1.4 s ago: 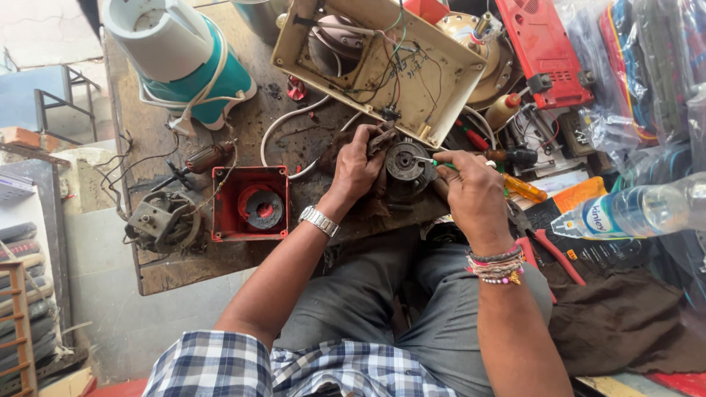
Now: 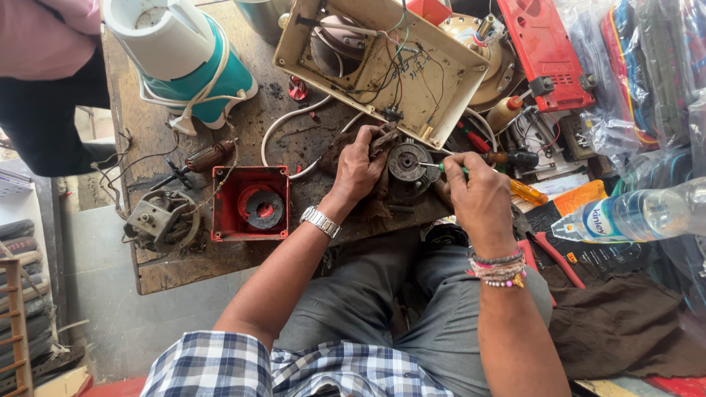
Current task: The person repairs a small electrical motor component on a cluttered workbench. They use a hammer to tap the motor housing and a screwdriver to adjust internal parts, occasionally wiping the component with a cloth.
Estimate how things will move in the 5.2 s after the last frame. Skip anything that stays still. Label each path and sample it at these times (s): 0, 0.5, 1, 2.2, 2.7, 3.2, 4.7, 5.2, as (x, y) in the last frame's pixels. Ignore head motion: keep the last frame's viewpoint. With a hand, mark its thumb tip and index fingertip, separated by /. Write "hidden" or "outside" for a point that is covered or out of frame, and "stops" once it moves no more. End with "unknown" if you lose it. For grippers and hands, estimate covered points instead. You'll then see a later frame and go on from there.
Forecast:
green-handled screwdriver: (440, 167) (432, 165) (436, 145) (428, 162) (426, 166) (424, 170) stops
dirty brown cloth: (381, 144) (381, 141) (379, 132) (372, 158) stops
left hand: (387, 151)/(380, 136) (386, 143)/(382, 130) (363, 134)/(384, 117) (364, 173)/(375, 156) stops
right hand: (448, 162)/(449, 164) (443, 155)/(440, 156) (438, 146)/(437, 136) (430, 164)/(436, 158) (430, 167)/(436, 164) (426, 169)/(430, 165) stops

